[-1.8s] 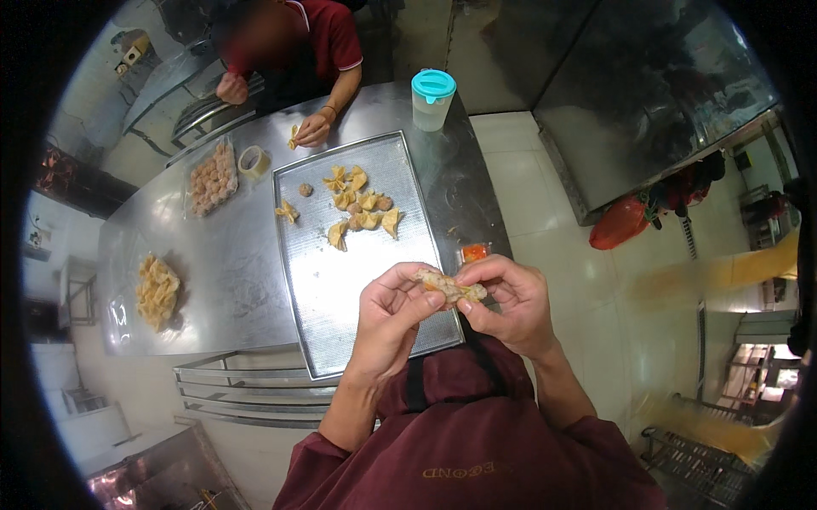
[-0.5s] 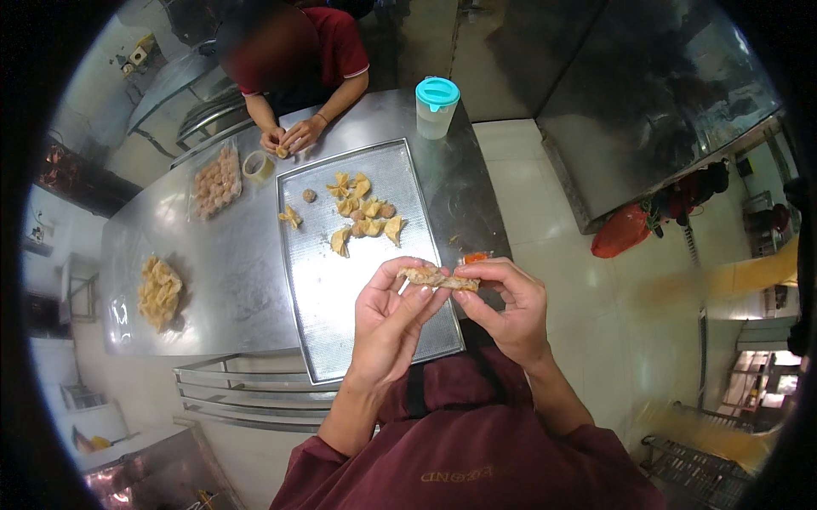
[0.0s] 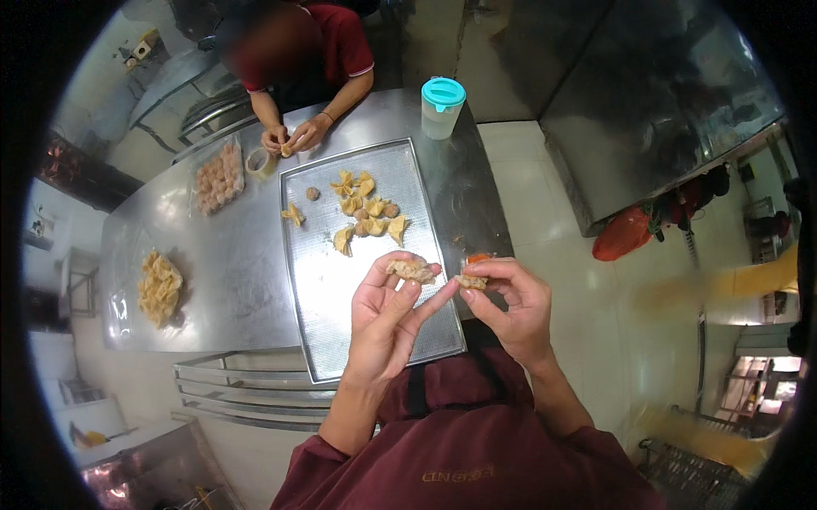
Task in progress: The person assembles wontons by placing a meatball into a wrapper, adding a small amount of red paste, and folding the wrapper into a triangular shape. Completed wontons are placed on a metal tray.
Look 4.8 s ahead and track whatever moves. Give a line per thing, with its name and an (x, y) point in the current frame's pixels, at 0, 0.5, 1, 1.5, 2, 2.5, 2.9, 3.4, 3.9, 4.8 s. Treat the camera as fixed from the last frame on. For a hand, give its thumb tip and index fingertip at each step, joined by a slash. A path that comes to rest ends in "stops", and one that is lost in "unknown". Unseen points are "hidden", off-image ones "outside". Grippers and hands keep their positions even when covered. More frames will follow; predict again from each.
larger piece of fried wonton: (411, 270) (407, 274) (406, 283) (365, 291) (365, 291) (377, 291) (382, 294) (428, 297) (426, 298) (456, 287)
smaller piece of fried wonton: (471, 282) (468, 278) (461, 279) (483, 343) (524, 485) outside hidden hidden hidden hidden
left hand: (413, 285)/(411, 255) (408, 294)/(405, 264) (405, 304)/(402, 267) (366, 300)/(363, 271) (369, 301)/(364, 275) (375, 302)/(371, 273) (380, 306)/(377, 279) (427, 320)/(426, 281) (418, 313)/(418, 287) (445, 296)/(446, 266)
right hand: (467, 294)/(472, 269) (467, 295)/(467, 266) (467, 295)/(466, 274) (476, 356)/(487, 326) (540, 486)/(560, 457) outside/(591, 483) outside (458, 316)/(454, 286) (444, 310)/(438, 284) (458, 304)/(478, 251)

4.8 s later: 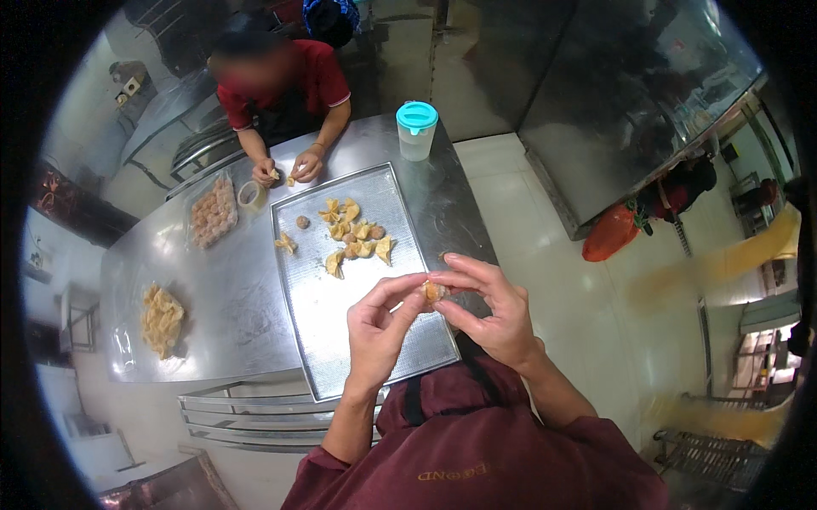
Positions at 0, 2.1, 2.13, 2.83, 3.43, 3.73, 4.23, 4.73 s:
larger piece of fried wonton: (433, 292) (466, 274) (466, 275) (462, 277) (459, 278) (459, 278) (461, 277) (520, 249)
left hand: (424, 301)/(423, 274) (448, 281)/(440, 279) (448, 280)/(441, 280) (445, 278)/(444, 282) (444, 277)/(445, 282) (445, 279)/(445, 280) (443, 282)/(440, 279) (416, 285)/(413, 282)
right hand: (437, 308)/(448, 257) (468, 276)/(469, 265) (468, 277)/(469, 267) (459, 278)/(461, 272) (465, 279)/(466, 272) (461, 281)/(460, 275) (466, 279)/(465, 270) (517, 259)/(537, 228)

